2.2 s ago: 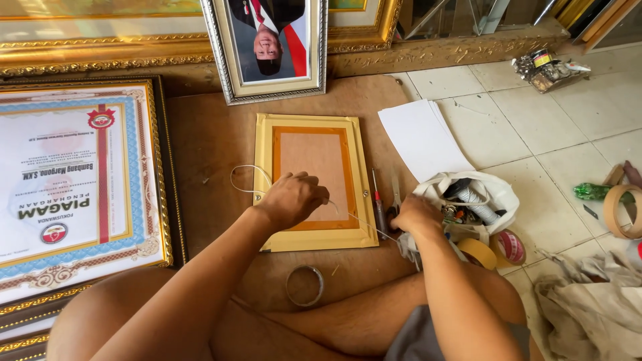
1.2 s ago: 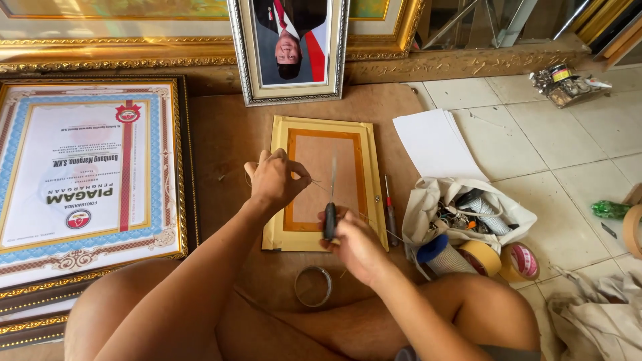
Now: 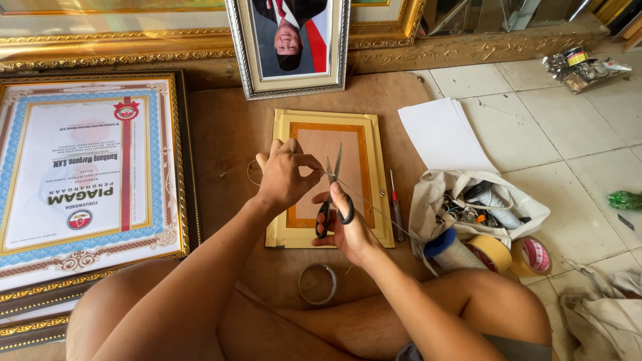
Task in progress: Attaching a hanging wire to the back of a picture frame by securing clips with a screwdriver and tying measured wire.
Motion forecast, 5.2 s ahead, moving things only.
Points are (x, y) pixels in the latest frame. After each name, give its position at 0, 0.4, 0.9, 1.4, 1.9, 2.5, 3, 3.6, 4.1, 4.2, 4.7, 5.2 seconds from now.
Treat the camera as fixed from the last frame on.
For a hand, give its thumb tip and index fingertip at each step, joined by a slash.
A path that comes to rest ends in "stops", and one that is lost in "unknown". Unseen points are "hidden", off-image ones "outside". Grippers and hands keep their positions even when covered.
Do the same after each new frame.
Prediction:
black-handled scissors: (333, 191) (333, 201) (411, 197) (409, 205) (419, 201) (413, 215) stops
length of white hanging cord: (321, 171) (320, 165) (262, 180) (261, 181) (263, 182) (277, 189) (275, 187) (367, 195) (358, 198) (356, 198) (338, 192) (338, 193)
left hand: (319, 173)/(318, 172) (315, 166)/(315, 165) (320, 178)/(320, 179) (324, 180)/(326, 181) (328, 179)/(329, 180) (337, 185)/(340, 183) (340, 193)/(339, 191) (281, 192)/(273, 187) (269, 195)/(266, 194) (268, 192)/(264, 193) (269, 196)/(267, 195) (268, 194)/(268, 196)
right hand: (335, 181)/(313, 199) (320, 197)/(316, 206) (397, 196)/(413, 202) (399, 214)/(407, 210) (416, 214)/(414, 207) (343, 185)/(342, 177) (344, 181)/(341, 178) (441, 150)/(447, 139) (305, 198)/(301, 185) (296, 191)/(294, 184) (285, 202)/(279, 197) (288, 201)/(280, 183)

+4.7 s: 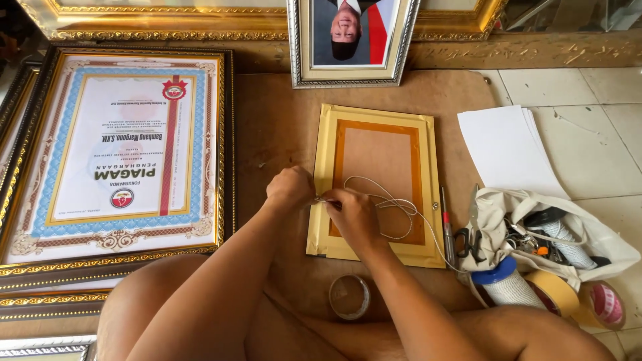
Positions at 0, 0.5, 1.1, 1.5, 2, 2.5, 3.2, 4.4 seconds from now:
length of white hanging cord: (386, 201) (386, 200) (384, 202) (385, 203) (386, 206) (360, 203) (398, 213) (402, 204)
small picture frame with yellow taped back: (375, 180) (378, 181) (378, 182) (380, 184) (379, 185) (381, 178) (392, 189) (392, 189)
left hand: (311, 194)/(309, 192) (310, 192)/(310, 194) (312, 195)/(312, 196) (311, 199)/(314, 193) (308, 195)/(310, 194) (335, 160)/(333, 162) (381, 202)/(385, 188) (385, 200)/(385, 196)
right hand: (329, 205)/(322, 198) (331, 204)/(325, 183) (328, 204)/(322, 181) (324, 202)/(323, 178) (324, 204)/(324, 179) (373, 212)/(374, 202) (432, 201)/(423, 204) (400, 204)/(391, 200)

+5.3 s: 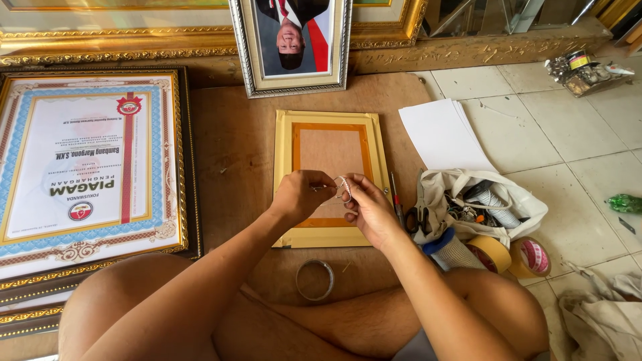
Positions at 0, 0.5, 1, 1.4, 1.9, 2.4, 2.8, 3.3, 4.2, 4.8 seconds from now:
length of white hanging cord: (342, 185) (337, 188) (353, 169) (359, 165) (330, 177) (322, 189) (322, 214) (330, 213) (333, 212) (319, 215)
small picture frame with yellow taped back: (331, 170) (331, 170) (331, 170) (331, 170) (316, 178) (297, 173) (293, 172) stops
left hand: (330, 194)/(333, 190) (332, 193)/(332, 190) (329, 179)/(339, 195) (295, 158)/(294, 172) (275, 159)/(269, 167) (272, 180)/(268, 186) (286, 201)/(278, 203) (344, 178)/(349, 176) (349, 177)/(349, 178) (344, 180)/(345, 177)
right hand: (347, 180)/(344, 176) (339, 187)/(338, 179) (381, 154)/(377, 152) (440, 153)/(438, 156) (382, 179)/(386, 180) (369, 166)/(371, 167) (372, 169)/(372, 165) (360, 182)/(361, 179) (360, 175)/(362, 176) (349, 188)/(359, 178)

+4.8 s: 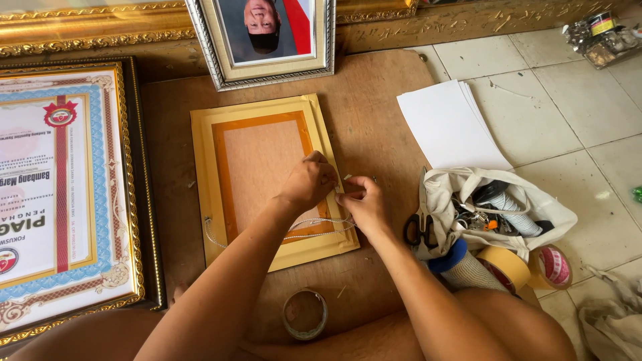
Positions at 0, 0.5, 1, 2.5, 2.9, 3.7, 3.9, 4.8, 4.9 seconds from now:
length of white hanging cord: (306, 229) (305, 229) (305, 229) (250, 212) stops
right hand: (339, 198)/(350, 182) (341, 197)/(352, 179) (339, 195)/(349, 179) (343, 202)/(348, 203) (343, 205)/(344, 207) stops

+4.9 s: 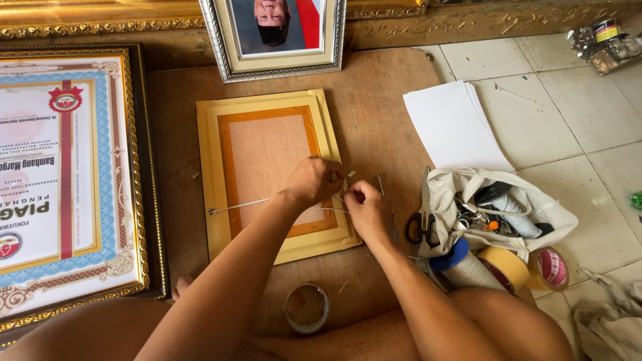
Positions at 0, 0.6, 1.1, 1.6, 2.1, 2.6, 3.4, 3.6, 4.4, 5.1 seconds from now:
length of white hanging cord: (255, 202) (261, 201) (254, 204) (256, 203) (257, 203) (273, 201) (258, 206) (257, 211) (281, 205) (288, 187)
small picture frame with yellow taped back: (273, 173) (273, 173) (273, 173) (273, 173) (273, 173) (273, 173) (276, 175) (272, 175) (295, 169) (304, 169)
left hand: (335, 182)/(339, 182) (339, 184)/(339, 182) (331, 182)/(344, 177) (338, 179)/(338, 181) (345, 171)/(347, 156) (351, 182)/(356, 169) (316, 234)/(298, 201) (310, 247)/(298, 205) (325, 244)/(323, 219) (348, 186)/(351, 182)
right hand: (350, 198)/(347, 198) (350, 198)/(348, 199) (346, 196)/(345, 194) (340, 194)/(344, 178) (360, 180)/(360, 177) (364, 181)/(369, 167) (344, 193)/(341, 186) (346, 200)/(341, 195) (352, 202)/(347, 198) (357, 181)/(357, 174)

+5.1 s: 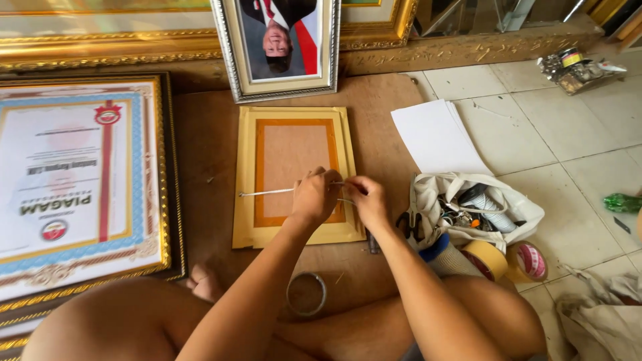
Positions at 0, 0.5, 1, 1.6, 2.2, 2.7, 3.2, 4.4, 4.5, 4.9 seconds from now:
length of white hanging cord: (283, 191) (292, 199) (293, 199) (294, 199) (293, 200) (298, 210) (269, 203) stops
thin roll of brown tape: (306, 294) (306, 294) (306, 294) (306, 294) (306, 294) (306, 294) (319, 245) (331, 183) (330, 185) (320, 198)
left hand: (336, 188)/(339, 185) (347, 189)/(348, 182) (348, 178)/(339, 171) (349, 190)/(350, 194) (354, 207)/(346, 210) (317, 261)/(314, 231) (314, 219)/(319, 207) (338, 205)/(337, 200) (337, 206)/(337, 202) (325, 209)/(321, 206)
right hand: (345, 185)/(345, 179) (354, 184)/(349, 179) (355, 183)/(353, 160) (365, 192)/(360, 197) (355, 188)/(352, 191) (337, 222)/(334, 222) (339, 249)/(332, 208) (356, 193)/(364, 164) (356, 194)/(359, 168) (344, 206)/(341, 193)

